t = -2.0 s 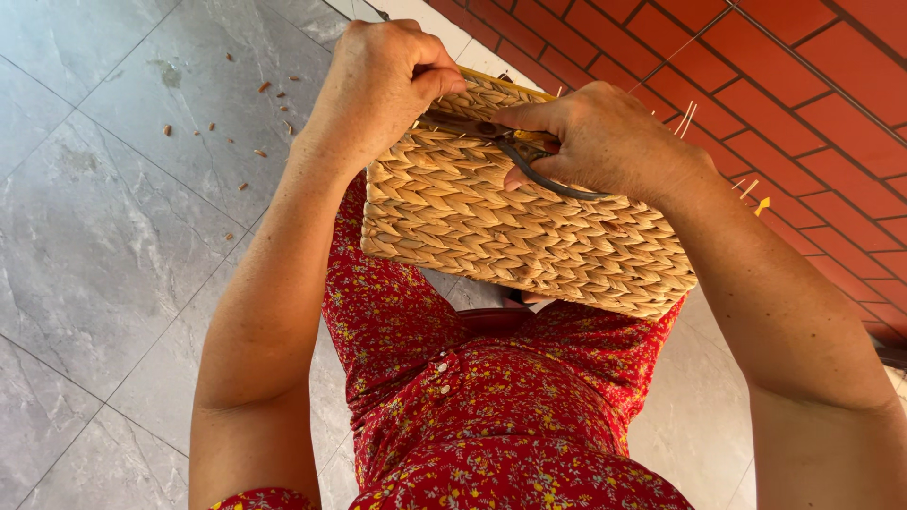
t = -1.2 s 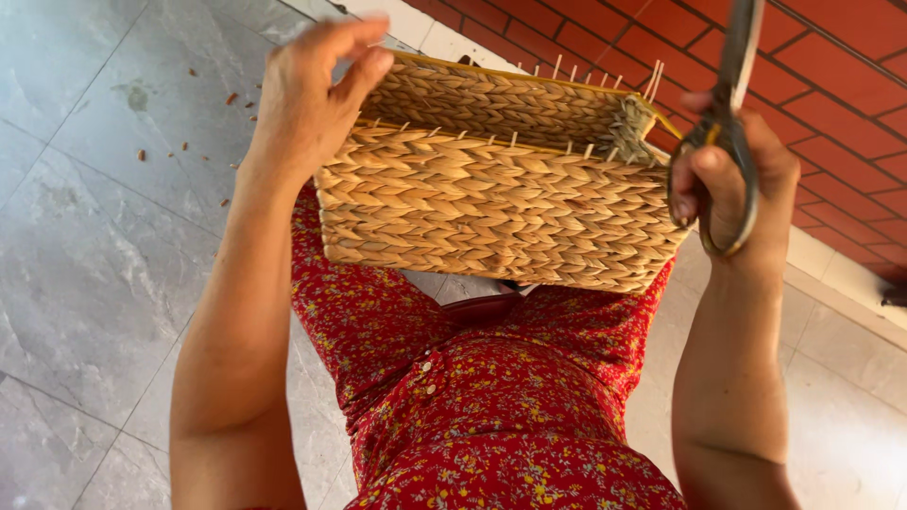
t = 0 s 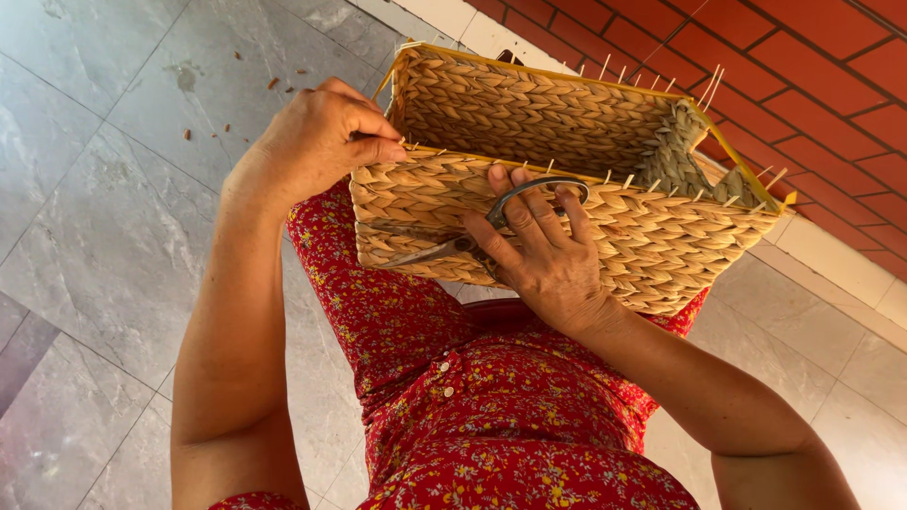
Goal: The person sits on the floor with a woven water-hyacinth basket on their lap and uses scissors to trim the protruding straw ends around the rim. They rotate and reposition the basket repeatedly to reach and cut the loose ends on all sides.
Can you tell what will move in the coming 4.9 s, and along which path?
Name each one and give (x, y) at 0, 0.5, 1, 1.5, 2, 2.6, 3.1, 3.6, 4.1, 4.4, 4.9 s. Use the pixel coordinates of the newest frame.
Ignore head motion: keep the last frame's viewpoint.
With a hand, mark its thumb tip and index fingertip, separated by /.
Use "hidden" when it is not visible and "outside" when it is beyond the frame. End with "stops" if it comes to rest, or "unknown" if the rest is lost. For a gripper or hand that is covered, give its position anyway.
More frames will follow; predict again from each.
large metal scissors: (465, 244) (455, 227) (468, 237) (507, 248) (501, 220) (494, 206) (572, 258) (601, 263) (596, 261) (601, 241) (656, 277)
left hand: (401, 156)/(396, 137) (408, 157)/(388, 151) (407, 143)/(401, 131) (434, 150)/(432, 121) (436, 139)/(429, 119) (432, 124)/(424, 115) (538, 138)/(543, 100) (605, 183)/(584, 170) (602, 192)/(558, 186) (608, 182)/(565, 177) (596, 179)/(608, 170)
right hand: (496, 239)/(474, 211) (474, 256)/(468, 201) (503, 265)/(475, 210) (542, 265)/(522, 219) (541, 225)/(515, 189) (526, 208)/(517, 182) (585, 257)/(591, 226) (622, 271)/(622, 236) (608, 268)/(621, 232) (596, 258)/(625, 214) (671, 278)/(679, 248)

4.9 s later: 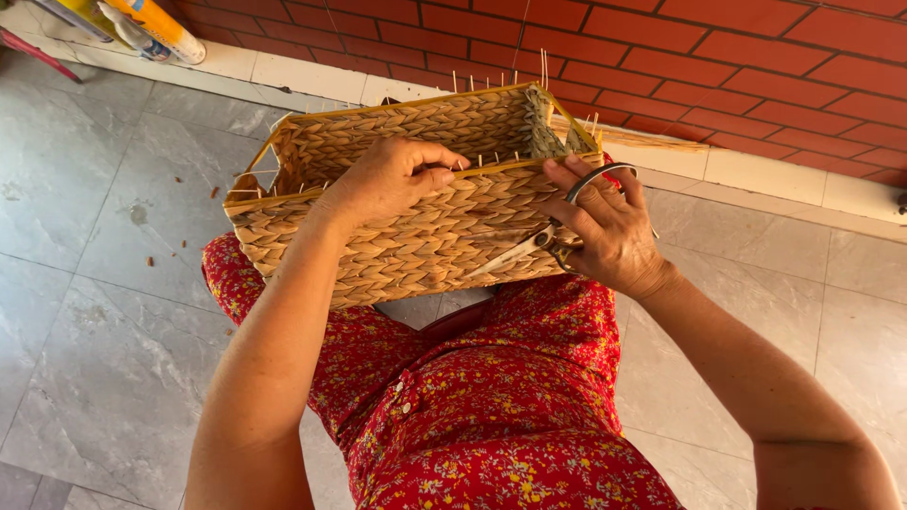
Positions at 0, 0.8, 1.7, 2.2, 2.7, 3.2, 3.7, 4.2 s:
woven water-hyacinth basket: (421, 195) (422, 194) (422, 192) (417, 200) (433, 202) (468, 224) (419, 253) (384, 271)
large metal scissors: (543, 239) (546, 252) (581, 242) (609, 233) (662, 199) (654, 250) (611, 287) (637, 299)
left hand: (455, 174)/(466, 164) (453, 174)/(461, 173) (446, 170)/(456, 170) (556, 151)/(540, 131) (534, 175)/(511, 193) (291, 200)/(290, 171) (262, 336)/(256, 325) (287, 323)/(291, 302)
right hand: (562, 237)/(543, 207) (564, 242)/(553, 218) (565, 238)/(581, 205) (578, 244)/(597, 223) (639, 205)/(643, 192) (603, 267)/(629, 226) (567, 308)/(597, 268) (577, 314)/(609, 255)

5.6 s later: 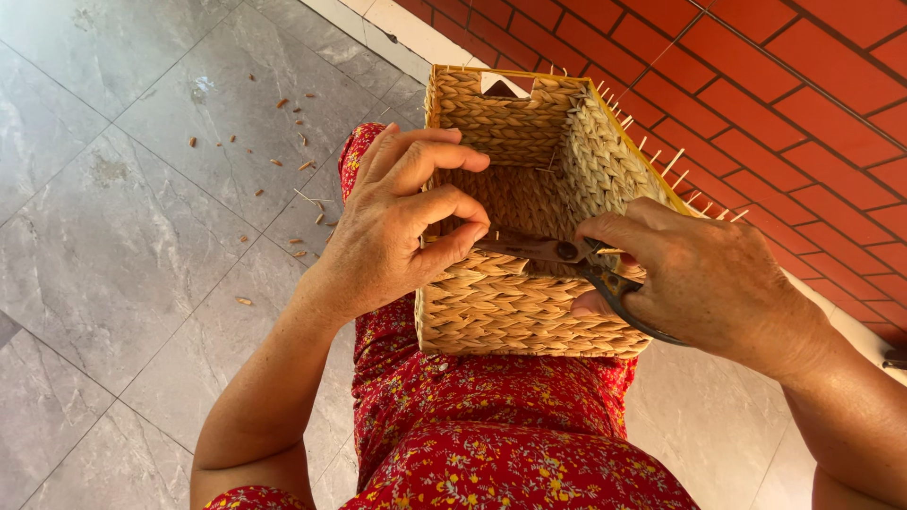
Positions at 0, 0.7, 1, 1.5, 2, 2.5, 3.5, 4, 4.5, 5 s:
woven water-hyacinth basket: (539, 220) (539, 222) (540, 220) (551, 217) (554, 214) (555, 212) (558, 215) (556, 217) (596, 222) (585, 217)
large metal scissors: (570, 252) (558, 249) (556, 249) (522, 357) (493, 343) (478, 336) (459, 326) (608, 379) (758, 292) (724, 271)
left hand: (482, 232)/(469, 224) (486, 233)/(473, 226) (485, 222)/(472, 217) (457, 236)/(461, 220) (466, 251)/(464, 239) (473, 254)/(456, 244) (472, 252)/(480, 215) (480, 234)/(477, 236) (636, 237)/(637, 196) (715, 246)/(710, 231)
right hand: (568, 318)/(581, 228) (558, 316)/(568, 227) (561, 302)/(567, 228) (559, 342)/(531, 301) (530, 319)/(505, 306) (521, 322)/(494, 296) (499, 317)/(484, 284) (616, 365)/(621, 328) (739, 337)/(770, 274) (714, 326)/(729, 262)

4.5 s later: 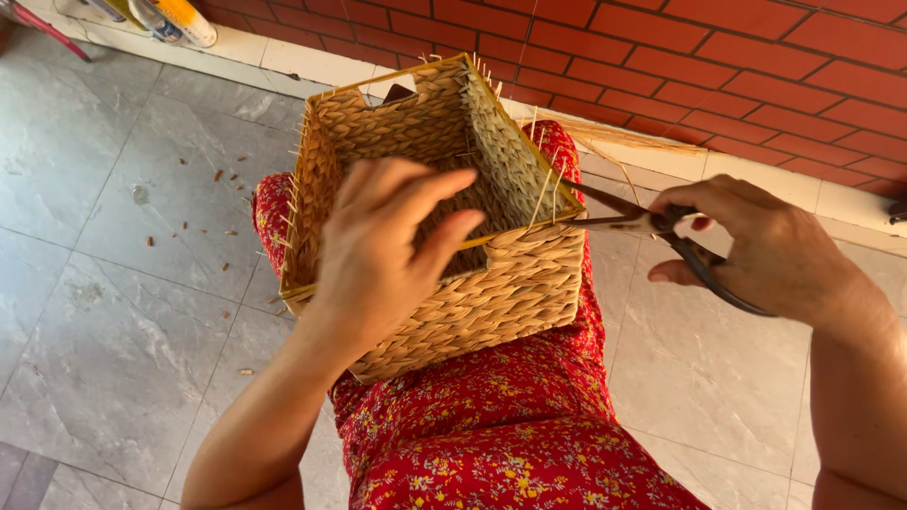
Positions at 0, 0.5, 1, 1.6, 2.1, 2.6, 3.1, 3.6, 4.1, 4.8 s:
woven water-hyacinth basket: (437, 221) (429, 218) (427, 219) (423, 217) (426, 213) (431, 213) (430, 216) (425, 219) (419, 202) (408, 182)
large metal scissors: (655, 222) (609, 215) (612, 220) (579, 322) (552, 320) (539, 296) (610, 319) (616, 240) (605, 190) (573, 228)
left hand: (482, 222)/(467, 181) (566, 202)/(558, 188) (552, 172)/(542, 170) (520, 231)/(514, 219) (539, 243)/(511, 228) (539, 238)/(527, 215) (547, 229)/(547, 214) (541, 185)/(537, 173) (532, 123)/(515, 120) (499, 62)/(461, 66)
right hand: (651, 274)/(660, 200) (615, 274)/(613, 203) (625, 259)/(621, 210) (586, 301)/(578, 273) (572, 302)/(557, 283) (562, 288)/(548, 265) (573, 306)/(603, 274) (593, 269)/(588, 223) (582, 219)/(581, 186) (548, 237)/(545, 229)

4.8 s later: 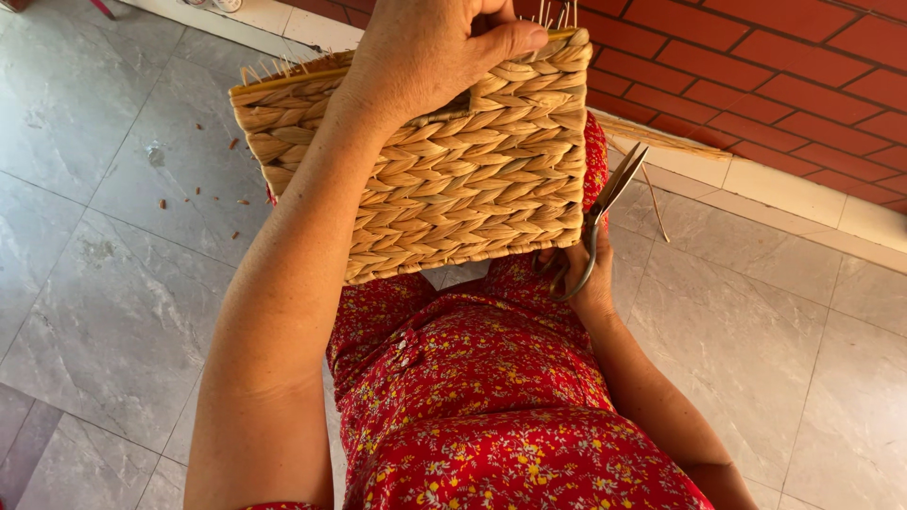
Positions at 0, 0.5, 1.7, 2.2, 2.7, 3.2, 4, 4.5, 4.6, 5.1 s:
woven water-hyacinth basket: (432, 159) (438, 152) (397, 195) (459, 154) (451, 166) (453, 177) (460, 172) (439, 154) (436, 155) (431, 155)
large metal scissors: (592, 220) (597, 221) (684, 169) (705, 143) (658, 196) (655, 216) (658, 216) (561, 136) (529, 122) (450, 103)
left hand: (541, 37)/(500, 40) (544, 29)/(511, 25) (119, 209)/(193, 251) (241, 35)/(245, 74) (236, 84)/(281, 91) (423, 111)/(419, 94) (476, 154)/(492, 127) (426, 188)/(435, 155) stops
right hand: (567, 227)/(563, 218) (563, 234)/(561, 224) (669, 163)/(656, 151) (672, 155)/(671, 144) (618, 207)/(641, 192) (615, 233)/(641, 211) (619, 236)/(645, 210) (557, 197)/(568, 122) (531, 183)/(544, 107) (451, 158)/(468, 98)

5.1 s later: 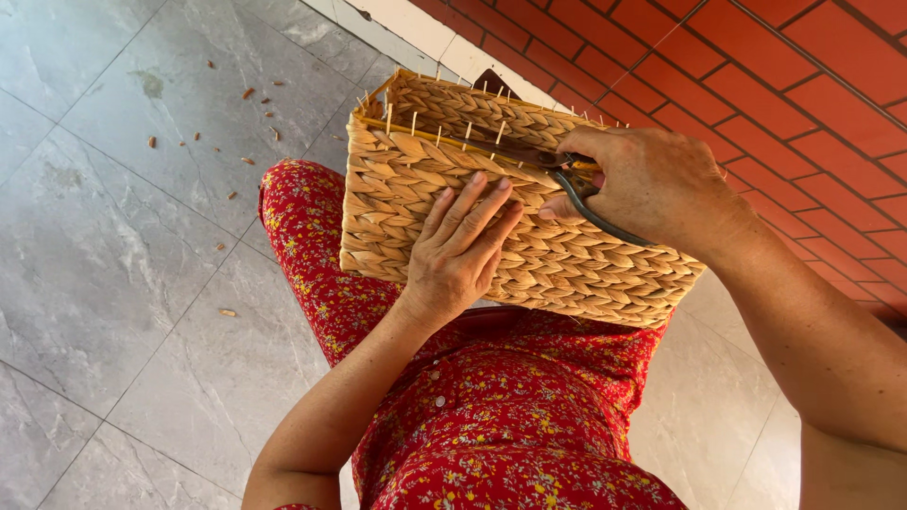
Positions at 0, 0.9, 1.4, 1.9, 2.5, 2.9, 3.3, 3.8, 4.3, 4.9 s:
large metal scissors: (553, 162) (529, 138) (488, 131) (494, 134) (482, 129) (487, 131) (606, 149) (605, 174) (599, 178) (584, 168)
right hand: (544, 218)/(567, 158) (521, 200)/(532, 122) (486, 183)/(494, 125) (500, 184)/(498, 126) (484, 179)/(487, 122) (499, 155)/(491, 111) (596, 214)/(602, 138) (595, 236)/(603, 167) (600, 228)/(597, 173) (577, 223)/(583, 162)

